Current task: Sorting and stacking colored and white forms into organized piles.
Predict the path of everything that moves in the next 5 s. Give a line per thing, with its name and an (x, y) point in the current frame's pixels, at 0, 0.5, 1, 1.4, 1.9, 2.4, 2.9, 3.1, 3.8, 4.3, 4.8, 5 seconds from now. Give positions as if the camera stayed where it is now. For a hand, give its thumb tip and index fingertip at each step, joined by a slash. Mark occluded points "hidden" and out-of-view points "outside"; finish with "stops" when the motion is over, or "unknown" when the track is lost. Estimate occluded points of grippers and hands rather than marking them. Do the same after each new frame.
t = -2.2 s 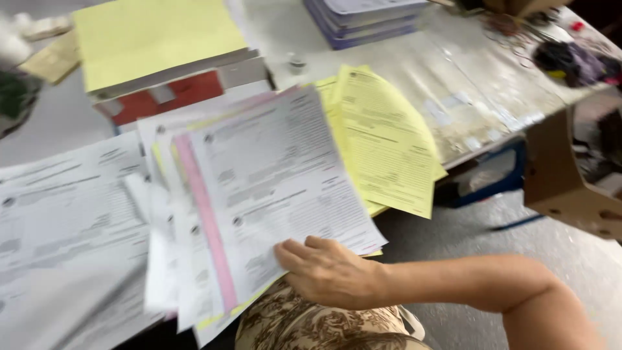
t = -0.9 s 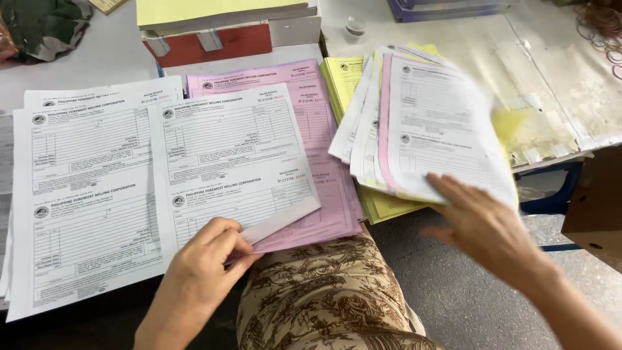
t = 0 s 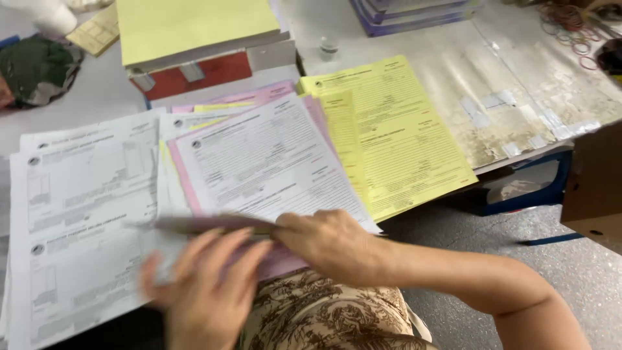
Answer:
bundle of white, pink and yellow forms: (267, 180) (502, 22) (412, 133) (405, 101) (93, 209) (212, 188) (288, 175) (281, 157) (414, 131) (418, 123) (432, 72) (452, 54)
white printed form: (87, 233) (80, 231) (92, 244) (130, 219) hidden hidden hidden hidden hidden hidden hidden hidden
white printed form: hidden hidden hidden hidden hidden (135, 229) (93, 227) (69, 243) (212, 183) (223, 187) (230, 178) (224, 218)
left hand: (244, 272)/(237, 250) (60, 318)/(62, 305) (53, 321)/(53, 317) (110, 326)/(106, 320) (115, 306)/(102, 295) (144, 334)/(131, 280) (121, 322)/(114, 287) (108, 324)/(105, 293) (259, 264)/(262, 246) (263, 289)/(265, 255) (310, 254)/(317, 217) (332, 162)/(297, 106)
right hand: (293, 236)/(289, 223) (470, 84)/(450, 46) (445, 204)/(438, 194) (443, 135)/(438, 115) (146, 271)/(143, 249) (236, 96)/(209, 47) (316, 257)/(316, 249) (339, 188)/(336, 182) (446, 204)/(449, 188) (448, 201)/(448, 190) (488, 119)/(480, 109) (507, 52)/(481, 37)

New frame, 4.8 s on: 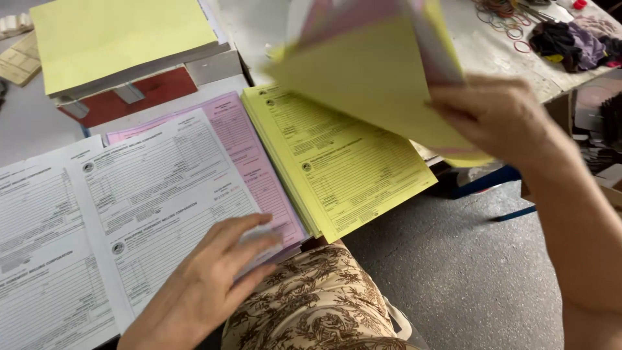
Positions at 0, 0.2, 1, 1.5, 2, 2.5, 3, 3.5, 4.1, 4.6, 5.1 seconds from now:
bundle of white, pink and yellow forms: (374, 73) (391, 55) (232, 101) (172, 178) (55, 162) outside (80, 160) outside (27, 156) (49, 5) (120, 1)
white printed form: (170, 209) (221, 203) stops
left hand: (271, 274)/(275, 234) (281, 177)/(242, 121) (166, 169)/(136, 134) (122, 200)/(73, 168) (36, 258)/outside (27, 257)/outside (55, 230)/outside outside outside outside (81, 34)/(74, 22)
right hand: (434, 115)/(425, 105) (436, 48)/(411, 36) (334, 117)/(344, 91) (304, 141)/(312, 97) (315, 132)/(329, 119) (252, 126)/(278, 50) (249, 100)/(257, 72) (194, 120)/(213, 25) (217, 115)/(212, 108) outside (202, 7)/outside

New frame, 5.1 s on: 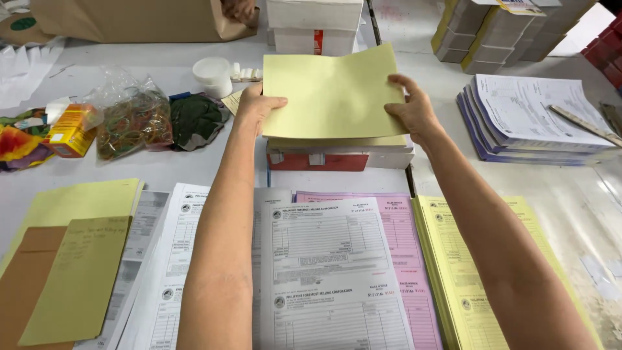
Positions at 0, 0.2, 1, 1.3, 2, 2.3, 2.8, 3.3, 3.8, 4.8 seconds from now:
bundle of white, pink and yellow forms: (332, 95) (332, 109) (330, 111) (330, 112) (331, 110) (327, 112) (323, 108) (320, 108) (327, 125) (327, 125)
left hand: (286, 104)/(283, 93) (290, 114)/(283, 99) (322, 136)/(314, 113) (337, 158)/(343, 140) (339, 152)/(342, 142) (340, 150)/(342, 141) (336, 153)/(336, 136) (333, 154)/(335, 130) (392, 167)/(400, 153) (438, 177)/(438, 173)
right hand: (384, 109)/(390, 78) (381, 120)/(376, 106) (375, 124)/(371, 111) (377, 126)/(376, 112) (368, 152)/(363, 137) (367, 152)/(362, 137) (360, 151)/(357, 134) (366, 142)/(365, 126) (439, 179)/(449, 150) (445, 173)/(445, 170)

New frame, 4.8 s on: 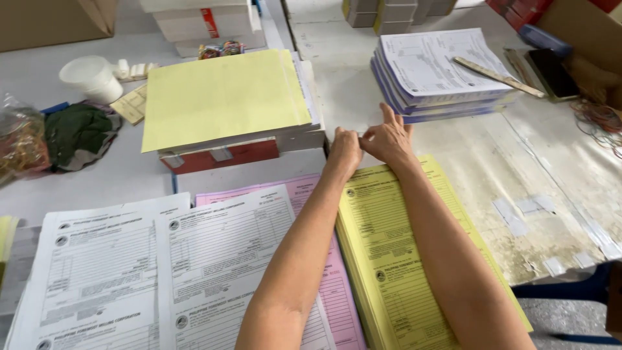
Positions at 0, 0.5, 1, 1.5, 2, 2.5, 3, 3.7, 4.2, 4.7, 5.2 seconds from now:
bundle of white, pink and yellow forms: hidden hidden hidden hidden hidden hidden (394, 224) (441, 239) (281, 272) (483, 242) (448, 245)
white printed form: (233, 277) (233, 277) (233, 277) (251, 274) (245, 259) (304, 267) hidden hidden hidden hidden hidden
white printed form: (97, 287) (97, 287) (97, 287) (97, 287) (110, 313) (44, 327) (223, 266) (258, 291) (200, 249) hidden hidden
white printed form: hidden hidden hidden hidden hidden hidden (89, 319) (89, 319) (89, 319) (99, 284) (97, 304)
left hand: (357, 147)/(358, 143) (355, 131)/(355, 128) (183, 273)/(177, 268) outside outside outside outside outside outside outside outside
right hand: (363, 142)/(363, 138) (366, 132)/(366, 128) (205, 244)/(238, 238) outside (312, 334)/(304, 330) outside (418, 307)/(423, 297) (473, 336)/(468, 318) outside (463, 345)/(454, 340) (470, 340)/(463, 325)

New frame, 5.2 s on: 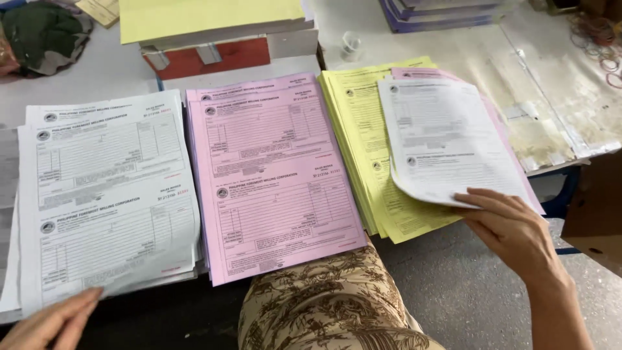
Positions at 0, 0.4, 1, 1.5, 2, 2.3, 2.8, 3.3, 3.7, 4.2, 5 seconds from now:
bundle of white, pink and yellow forms: (452, 141) (443, 143) (106, 206) (228, 61) (315, 170) (314, 171) (459, 124) (442, 138) (399, 108) (301, 63) (453, 139)
white printed form: hidden hidden hidden (92, 207) (114, 203) (124, 211) (120, 175) (257, 184) (262, 185) hidden hidden
left hand: (99, 310)/(95, 297) (99, 317)/(98, 303) (100, 311)/(69, 308) (103, 304)/(97, 293) (95, 316)/(89, 304) (78, 306)/(72, 303) (165, 280)/(187, 258) (288, 262)/(284, 258) (283, 273)/(285, 263) (88, 263)/(74, 260) (140, 292)/(128, 303)
right hand: (465, 222)/(459, 211) (477, 197)/(477, 184) (128, 294)/(135, 281) (260, 167)/(263, 129) (340, 257)/(338, 251) (361, 203)/(360, 194) (471, 199)/(472, 198) (472, 217)/(472, 205) (389, 192)/(381, 179) (368, 137)/(373, 82) (473, 223)/(470, 211)

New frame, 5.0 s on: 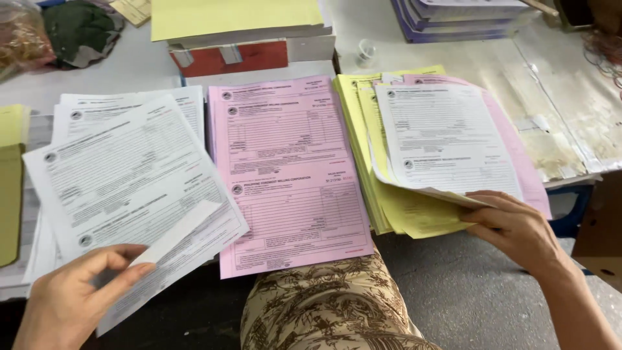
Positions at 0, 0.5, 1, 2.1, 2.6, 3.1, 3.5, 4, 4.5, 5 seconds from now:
bundle of white, pink and yellow forms: (452, 146) (471, 104) (134, 189) (305, 165) (471, 57) (456, 152) (453, 163) (430, 95) (455, 73) (421, 149)
white printed form: hidden hidden hidden (165, 146) (268, 179) (262, 153) (254, 120) (369, 186) (401, 172) hidden
pink printed form: hidden hidden hidden hidden (360, 141) (210, 146) (290, 126) (434, 215) (475, 214) hidden
left hand: (139, 276)/(127, 286) (160, 280)/(154, 277) (157, 265)/(139, 247) (201, 229)/(216, 206) (281, 273)/(287, 251) (198, 215)/(171, 200) (295, 192)/(308, 165) (396, 222)/(400, 224) (392, 241)/(399, 237) (400, 218)/(396, 217)
right hand: (469, 230)/(467, 217) (498, 142)/(498, 107) (169, 216)/(164, 209) (324, 230)/(342, 230) (550, 76)/(554, 22) (467, 237)/(460, 219) (467, 208)/(470, 211) (467, 159)/(433, 147) (481, 144)/(479, 125) (446, 226)/(432, 197)

